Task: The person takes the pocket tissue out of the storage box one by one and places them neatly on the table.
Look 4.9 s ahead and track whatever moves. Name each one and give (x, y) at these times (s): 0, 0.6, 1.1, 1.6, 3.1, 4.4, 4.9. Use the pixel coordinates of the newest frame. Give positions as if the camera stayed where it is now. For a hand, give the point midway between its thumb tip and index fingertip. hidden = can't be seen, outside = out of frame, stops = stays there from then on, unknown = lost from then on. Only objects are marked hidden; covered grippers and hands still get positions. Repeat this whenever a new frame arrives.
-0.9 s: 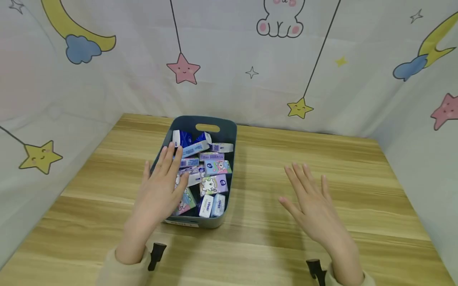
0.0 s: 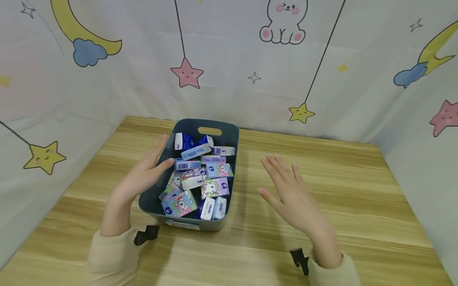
purple tissue pack with red cartoon: (192, 179) (192, 179) (192, 179) (192, 179) (190, 177) (207, 155) (221, 147)
left hand: (168, 146) (166, 148) (164, 152) (163, 153) stops
right hand: (255, 173) (220, 165) (198, 165) (186, 169) (185, 173) (201, 154) (215, 146)

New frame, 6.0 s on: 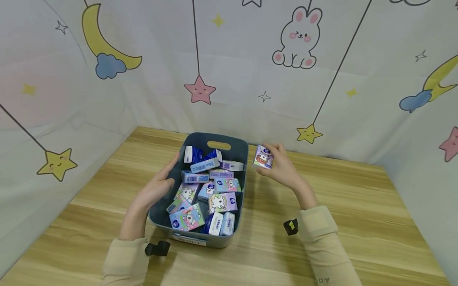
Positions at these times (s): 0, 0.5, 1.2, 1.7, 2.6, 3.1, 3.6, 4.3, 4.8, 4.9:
purple tissue pack with red cartoon: (264, 157) (264, 165) (261, 172) stops
right hand: (256, 157) (257, 163) (255, 169) (255, 170) (254, 160) (233, 156) (197, 187) (181, 209) (180, 217) (181, 217)

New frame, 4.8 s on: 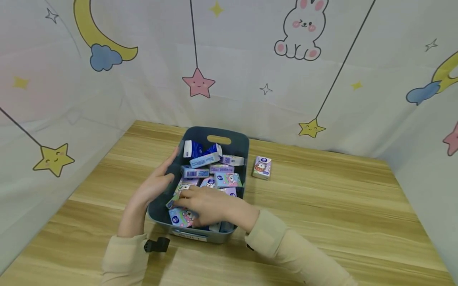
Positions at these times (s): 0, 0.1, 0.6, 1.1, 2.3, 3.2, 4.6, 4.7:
blue tissue pack with pink cartoon: (186, 216) (186, 216) (186, 216) (186, 211) (214, 173) (256, 152) (281, 164) (281, 165)
right hand: (180, 214) (181, 214) (182, 213) (185, 209) (211, 172) (251, 152) (278, 163) (277, 164)

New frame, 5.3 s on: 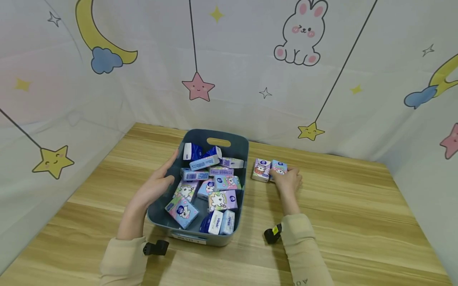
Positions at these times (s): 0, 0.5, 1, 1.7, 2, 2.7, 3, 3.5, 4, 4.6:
right hand: (274, 169) (275, 170) (274, 171) (277, 161) (268, 156) (241, 153) (227, 158) (218, 175) (217, 182) (215, 187)

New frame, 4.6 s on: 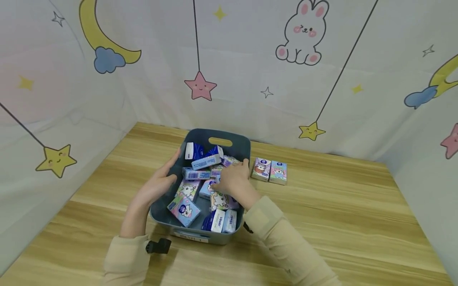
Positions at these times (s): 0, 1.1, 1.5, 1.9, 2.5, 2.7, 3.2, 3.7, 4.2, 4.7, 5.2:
blue tissue pack with pink cartoon: (222, 181) (221, 176) (222, 166) (225, 159) (240, 153) (246, 152) (256, 156) (274, 157) (285, 164) (291, 168) (293, 172)
right hand: (217, 186) (214, 172) (216, 168) (219, 157) (236, 149) (242, 148) (251, 153) (267, 156) (277, 162) (284, 166) (285, 170)

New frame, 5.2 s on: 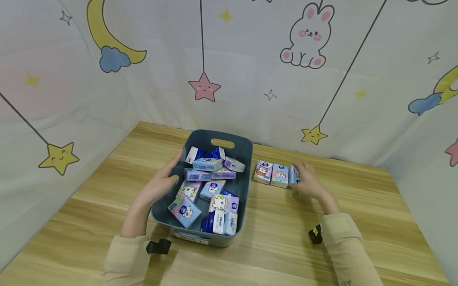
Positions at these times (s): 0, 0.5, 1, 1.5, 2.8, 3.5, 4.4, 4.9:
right hand: (287, 173) (285, 175) (284, 175) (281, 168) (226, 187) (217, 202) (215, 207) (214, 201)

